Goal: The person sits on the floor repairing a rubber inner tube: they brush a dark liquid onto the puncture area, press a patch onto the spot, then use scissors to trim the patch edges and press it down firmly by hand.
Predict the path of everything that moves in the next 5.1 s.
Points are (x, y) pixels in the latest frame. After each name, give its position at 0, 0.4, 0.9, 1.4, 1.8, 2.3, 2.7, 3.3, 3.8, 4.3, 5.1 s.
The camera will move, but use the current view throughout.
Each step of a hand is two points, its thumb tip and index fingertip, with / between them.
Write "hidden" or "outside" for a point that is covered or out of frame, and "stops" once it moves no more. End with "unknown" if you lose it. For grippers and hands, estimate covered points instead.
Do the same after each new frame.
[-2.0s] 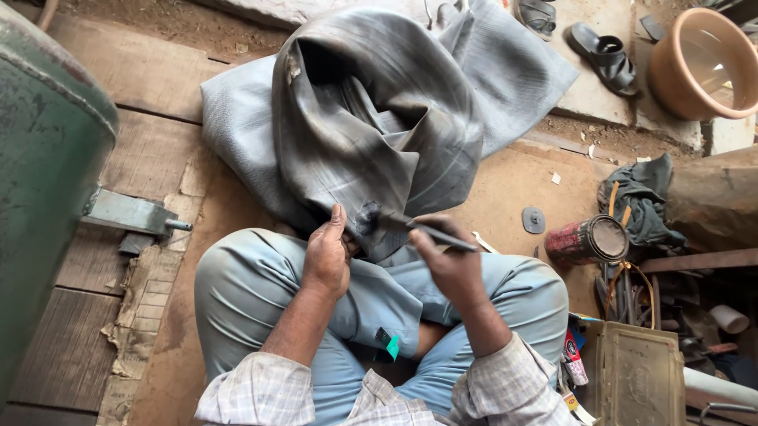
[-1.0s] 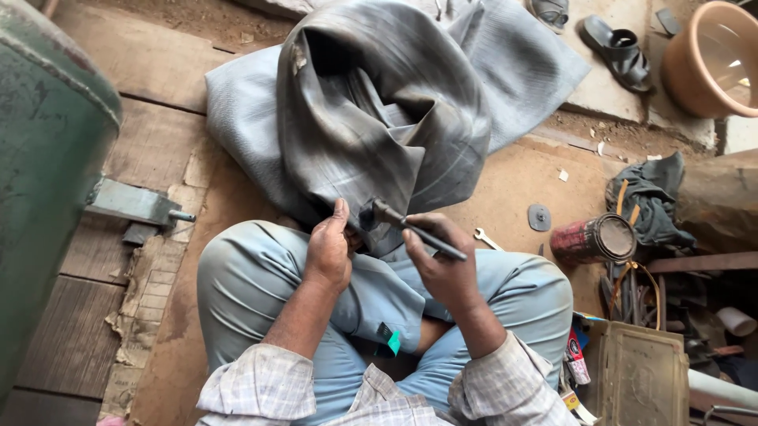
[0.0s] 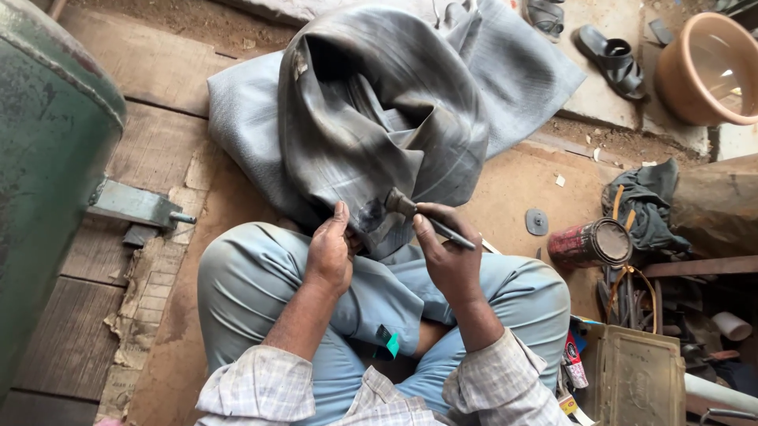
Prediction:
gray rubber inner tube: (381, 116) (380, 116) (381, 115) (383, 116) (387, 115) (389, 114) (376, 113) (425, 119) (425, 120) (388, 148) (375, 119)
dark-handled brush tool: (430, 220) (418, 225) (414, 223) (430, 233) (435, 229) (403, 262) (589, 245) (668, 299) hidden hidden hidden
black rubber patch strip with green backing: (388, 342) (388, 342) (388, 342) (388, 342) (388, 342) (388, 342) (388, 342) (388, 342) (388, 342) (388, 342) (408, 323)
left hand: (339, 204)/(363, 207) (338, 203)/(361, 207) (338, 202)/(362, 205) (337, 204)/(359, 206) (339, 202)/(360, 208) (341, 202)/(363, 205) (335, 200)/(346, 214) (343, 192)/(357, 191) (340, 194)/(351, 191) (343, 200)/(360, 194) (358, 217)/(366, 214)
right hand: (412, 222)/(413, 212) (412, 221)/(413, 210) (406, 221)/(409, 209) (413, 228)/(416, 220) (417, 233)/(420, 220) (403, 262)/(403, 243) (598, 245)/(592, 236) (676, 292)/(673, 289) (604, 273)/(628, 258) (439, 317)/(441, 310) (409, 301)/(412, 293)

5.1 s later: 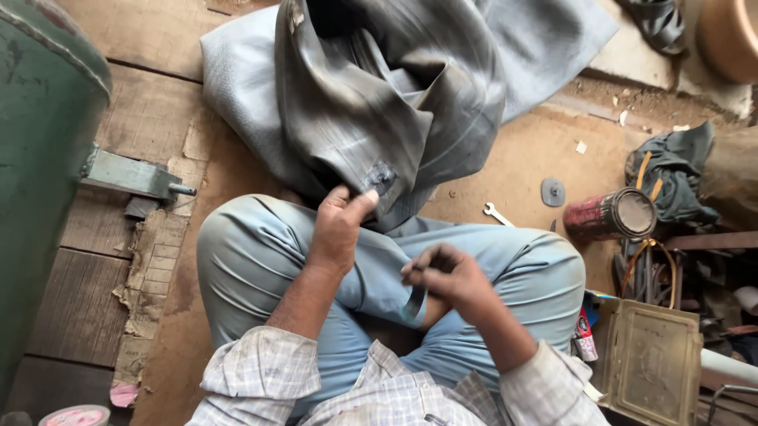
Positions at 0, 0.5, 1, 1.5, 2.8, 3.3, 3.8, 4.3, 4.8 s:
black rubber patch strip with green backing: (416, 298) (408, 183) (400, 171) (391, 175) (397, 174) (397, 173) (413, 173) (400, 176) (397, 176)
right hand: (417, 277)/(421, 268) (407, 188)/(402, 179) (394, 184)/(388, 170) (388, 183)/(385, 178) (384, 184)/(382, 180) (386, 184)/(383, 179) (406, 174)/(404, 170) (388, 185)/(386, 179) (386, 186)/(385, 180)

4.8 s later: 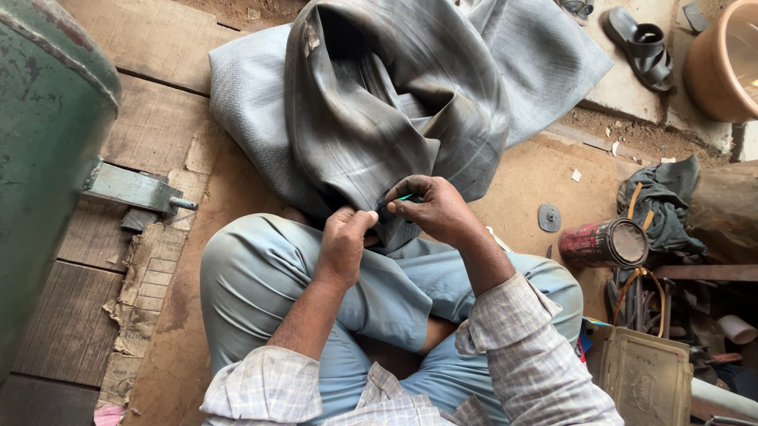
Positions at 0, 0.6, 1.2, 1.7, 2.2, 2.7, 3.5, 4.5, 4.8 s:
left hand: (371, 213)/(379, 219) (382, 215)/(376, 225) (383, 215)/(378, 217) (389, 211)/(389, 207) (389, 210)/(390, 210) (386, 210)/(389, 205) (394, 201)/(394, 198) (390, 198)/(390, 208) (365, 187)/(370, 183)
right hand: (391, 209)/(389, 202) (399, 217)/(396, 205) (402, 208)/(402, 202) (399, 202)/(400, 196) (395, 205)/(401, 198) (395, 204)/(400, 196) (404, 198)/(405, 191) (407, 205)/(407, 197) (415, 198)/(413, 194)

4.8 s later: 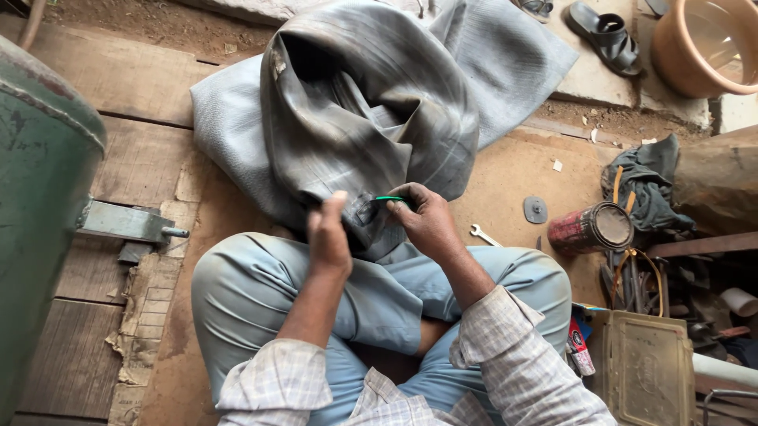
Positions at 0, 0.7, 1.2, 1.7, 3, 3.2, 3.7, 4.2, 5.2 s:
black rubber patch strip with green backing: (387, 199) (389, 203) (368, 197) (367, 196) (397, 198) (398, 199) (399, 197) (400, 197) (239, 298)
large metal scissors: hidden hidden (634, 336) (609, 323) (404, 253) (395, 239) (392, 225) (397, 227) (421, 238)
plastic box with hinged lid: (631, 363) (631, 363) (598, 358) (584, 350) stops
left hand: (340, 197)/(345, 193) (389, 201)/(399, 182) (379, 194)/(382, 185) (380, 192)/(382, 185) (385, 192)/(386, 181) (387, 193)/(388, 187) (384, 194)/(388, 186) (386, 192)/(386, 186) (224, 296)/(217, 293)
right hand: (390, 203)/(389, 199) (464, 222)/(469, 204) (693, 322)/(697, 322) (614, 354)/(616, 348) (391, 292)/(427, 275) (379, 274)/(416, 259) (376, 257)/(410, 241) (383, 257)/(416, 248) (430, 272)/(443, 258)

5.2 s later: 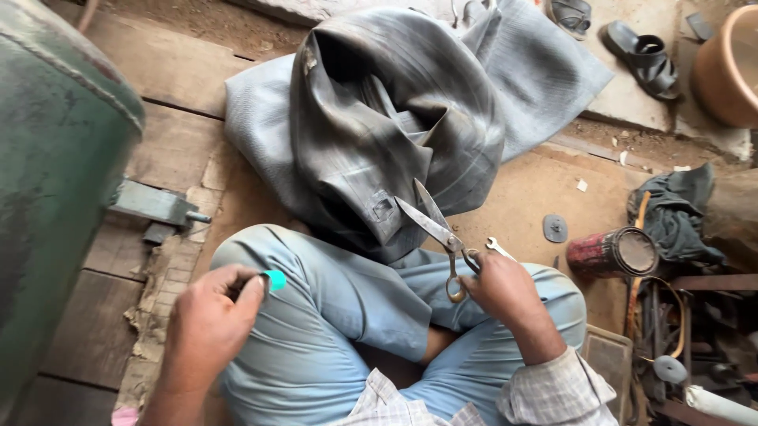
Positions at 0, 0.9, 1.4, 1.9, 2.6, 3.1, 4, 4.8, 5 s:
black rubber patch strip with green backing: (271, 280) (273, 300) stops
large metal scissors: (450, 241) (453, 234) (422, 252) (417, 250) (416, 251) (415, 247) (427, 259) (420, 248) (433, 258)
left hand: (261, 276)/(254, 273) (384, 232)/(375, 208) (381, 228)/(382, 215) (384, 230)/(384, 229) (379, 232)/(378, 228) (381, 230)/(379, 223) (379, 230)/(380, 219) (380, 231)/(377, 229) (382, 230)/(380, 226)
right hand: (456, 276)/(470, 264) (441, 235)/(438, 230) (400, 244)/(413, 257) (395, 240)/(412, 246) (397, 237)/(409, 255) (398, 232)/(406, 251) (414, 224)/(414, 249) (405, 226)/(413, 247) (416, 226)/(418, 250)

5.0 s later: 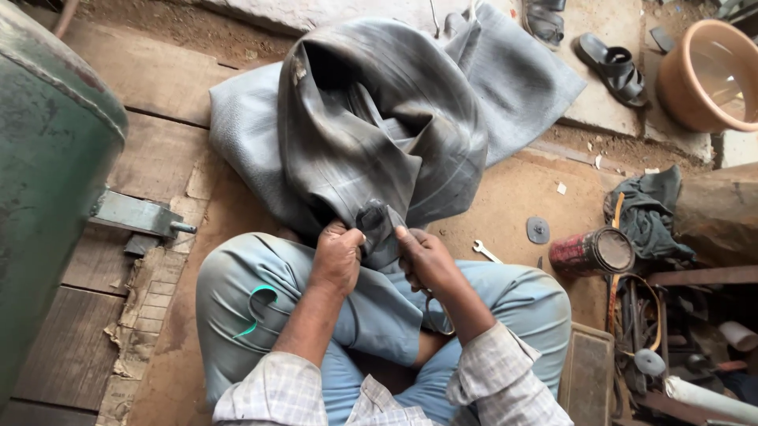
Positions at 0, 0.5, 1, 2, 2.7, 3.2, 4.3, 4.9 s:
gray rubber inner tube: (384, 128) (380, 127) (376, 125) (377, 123) (375, 125) (381, 126) (377, 128) (369, 123)
large metal scissors: (415, 260) (414, 256) (411, 251) (407, 251) (413, 245) (415, 255) (440, 246) (401, 274)
left hand: (364, 235)/(361, 231) (363, 237)/(360, 234) (366, 237)/(364, 236) (364, 236)/(361, 239) (362, 237)/(357, 239) (365, 238)/(361, 241) (364, 240)/(360, 239) (293, 218)/(332, 210)
right hand: (397, 229)/(399, 253) (391, 237)/(397, 260) (387, 234)/(398, 253) (381, 234)/(394, 245) (394, 229)/(407, 247) (393, 237)/(407, 253) (428, 228)/(439, 216) (272, 323)/(246, 311)

